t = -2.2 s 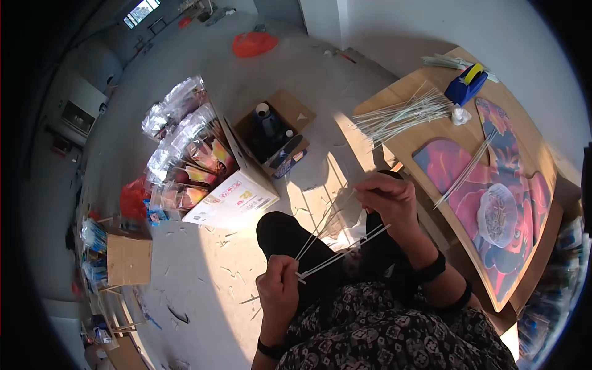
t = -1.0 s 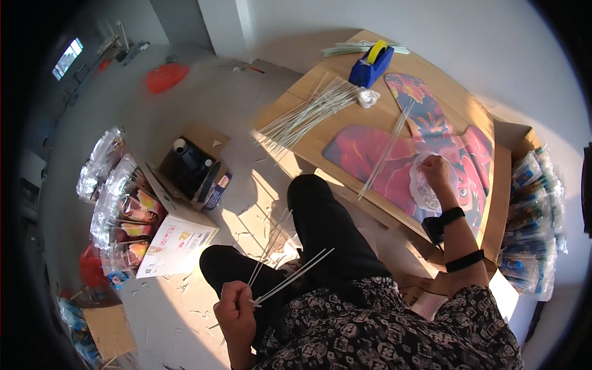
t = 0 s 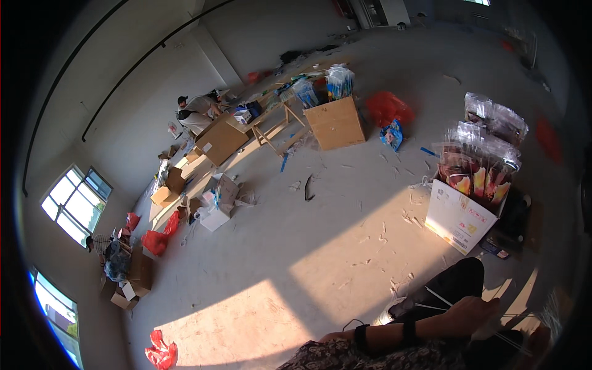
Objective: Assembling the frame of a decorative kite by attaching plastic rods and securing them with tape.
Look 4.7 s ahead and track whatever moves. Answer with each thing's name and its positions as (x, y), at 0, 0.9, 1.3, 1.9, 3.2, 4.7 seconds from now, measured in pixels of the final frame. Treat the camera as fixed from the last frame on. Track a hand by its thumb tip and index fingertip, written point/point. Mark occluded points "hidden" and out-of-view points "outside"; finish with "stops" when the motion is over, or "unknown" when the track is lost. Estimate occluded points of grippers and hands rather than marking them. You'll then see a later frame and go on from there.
left hand: (486, 316)/(492, 305) (485, 313)/(482, 311) (478, 310)/(481, 303) (473, 297)/(478, 293) (478, 303)/(482, 300) (476, 306)/(487, 296)
right hand: (539, 322)/(534, 327) (523, 321)/(530, 309) (532, 317)/(533, 311) (538, 293)/(538, 291) (534, 299)/(537, 293) (543, 294)/(542, 290)

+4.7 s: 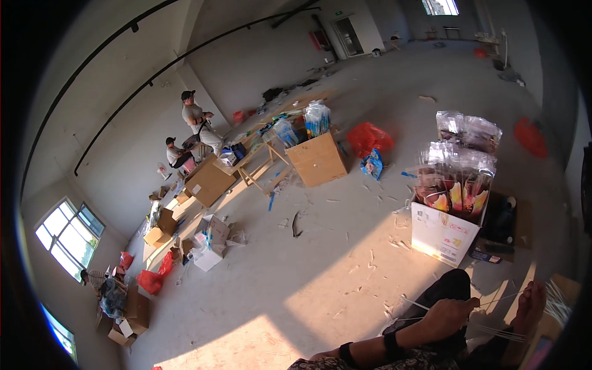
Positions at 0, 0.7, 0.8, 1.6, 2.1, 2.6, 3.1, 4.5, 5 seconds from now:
bunch of thin white rods: (476, 324) (476, 326) (476, 330) (472, 325) (471, 325) (471, 325) (471, 332) (562, 304) hidden
left hand: (465, 313)/(474, 302) (462, 315)/(471, 306) (462, 317)/(473, 306) (460, 309)/(469, 303) (459, 307)/(469, 303) (459, 307)/(468, 303) (466, 313)/(473, 311) (557, 307)/(558, 304) unknown
right hand: (537, 286)/(536, 283) (531, 291)/(530, 291) (532, 295)/(531, 294) (528, 290)/(527, 289) (529, 289)/(527, 289) (528, 292)/(526, 291) (489, 317)/(490, 312) unknown

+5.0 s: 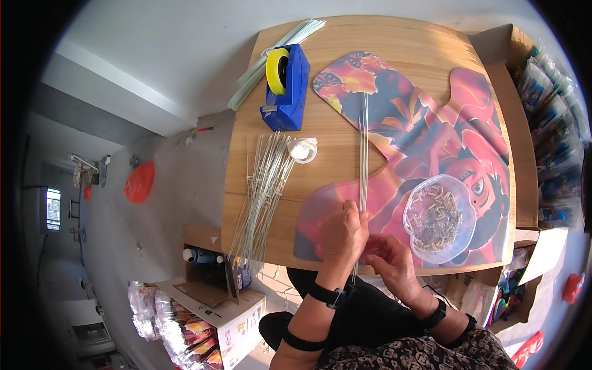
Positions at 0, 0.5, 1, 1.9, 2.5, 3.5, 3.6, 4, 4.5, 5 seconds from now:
bunch of thin white rods: (363, 190) (336, 198) (303, 295) (293, 339) (295, 333) (268, 361) (261, 359) (270, 348) (277, 341) (284, 345)
left hand: (365, 214)/(353, 216) (334, 218)/(328, 221) (290, 316)/(289, 318) (288, 353)/(288, 354) (291, 354)/(291, 353) (274, 361)/(272, 361) (268, 363)/(267, 362) (275, 359)/(278, 363) (280, 356)/(284, 360) (284, 355)/(286, 357)
right hand: (369, 258)/(369, 240) (365, 257)/(363, 248) (378, 191)/(350, 169) (285, 310)/(286, 310) (290, 309)/(294, 310) (403, 184)/(404, 181) (427, 176)/(429, 174) (435, 244)/(441, 235) (421, 206)/(420, 204) (413, 190)/(417, 186)

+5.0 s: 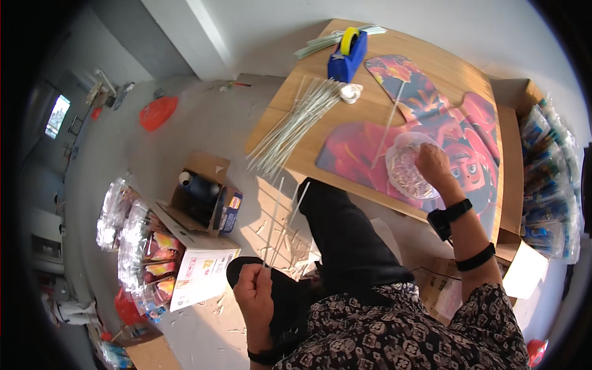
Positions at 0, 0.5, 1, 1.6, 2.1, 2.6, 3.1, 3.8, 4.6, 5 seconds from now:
bunch of thin white rods: (274, 248) (273, 251) (270, 254) (267, 255) (273, 257) (279, 256) (292, 251) (275, 258) stops
small rod connector: hidden (373, 150) (314, 176) (309, 182) (309, 185) (306, 223) (303, 257) (294, 256) hidden hidden
left hand: (266, 268)/(266, 273) (263, 274)/(264, 277) (263, 281)/(261, 284) (262, 279)/(259, 282) (260, 282)/(257, 285) (270, 278)/(270, 281) (276, 274)/(271, 275) (275, 269)/(269, 268) (262, 276)/(263, 282) (261, 276)/(263, 282)
right hand: (420, 155)/(424, 155) (382, 145)/(378, 145) (319, 179)/(313, 171) (313, 185)/(309, 178) (315, 186)/(312, 181) (330, 203)/(329, 200) (361, 189)/(358, 188) (425, 147)/(424, 138) (400, 155)/(398, 153) (398, 156)/(396, 155)

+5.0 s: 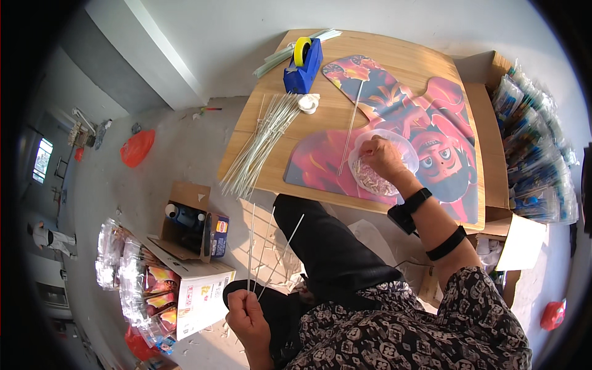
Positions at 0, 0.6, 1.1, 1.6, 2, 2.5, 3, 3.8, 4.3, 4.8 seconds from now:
bunch of thin white rods: (259, 273) (264, 271) (267, 278) (265, 271) (269, 273) (269, 273) (272, 273) (284, 276) (279, 277) (274, 277)
small rod connector: hidden hidden hidden (334, 174) (297, 199) (297, 201) (299, 208) hidden hidden hidden
left hand: (248, 294)/(250, 300) (252, 293)/(254, 297) (259, 292)/(258, 294) (258, 294)/(257, 296) (260, 296)/(259, 299) (261, 295)/(260, 298) (261, 296)/(262, 300) (267, 293)/(268, 298) (266, 291)/(267, 293) (263, 291)/(264, 294)
right hand: (367, 156)/(364, 156) (371, 157)/(370, 152) (386, 144)/(386, 142) (338, 162)/(336, 159) (304, 198)/(297, 194) (304, 202)/(297, 199) (306, 209)/(300, 204) (378, 148)/(377, 149) (379, 156)/(383, 153) (334, 167)/(334, 171)

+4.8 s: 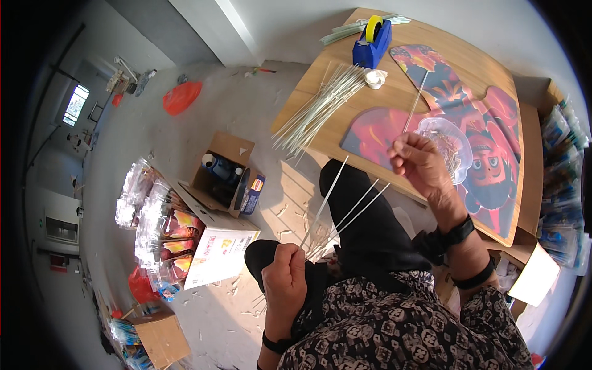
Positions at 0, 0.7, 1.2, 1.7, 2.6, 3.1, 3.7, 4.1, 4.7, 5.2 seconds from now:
bunch of thin white rods: (314, 239) (318, 248) (314, 247) (314, 242) (312, 240) (315, 244) (326, 248) (325, 243) (319, 241) (321, 241)
small rod connector: hidden hidden hidden (359, 159) (354, 164) (357, 169) (342, 243) hidden hidden hidden
right hand: (398, 142)/(397, 146) (373, 159)/(372, 165) (374, 163)/(372, 169) (371, 158)/(370, 161) (363, 167)/(351, 164) (366, 172)/(357, 167) (354, 234)/(341, 231) (429, 133)/(430, 133) (433, 138)/(437, 135) (421, 126)/(420, 129)

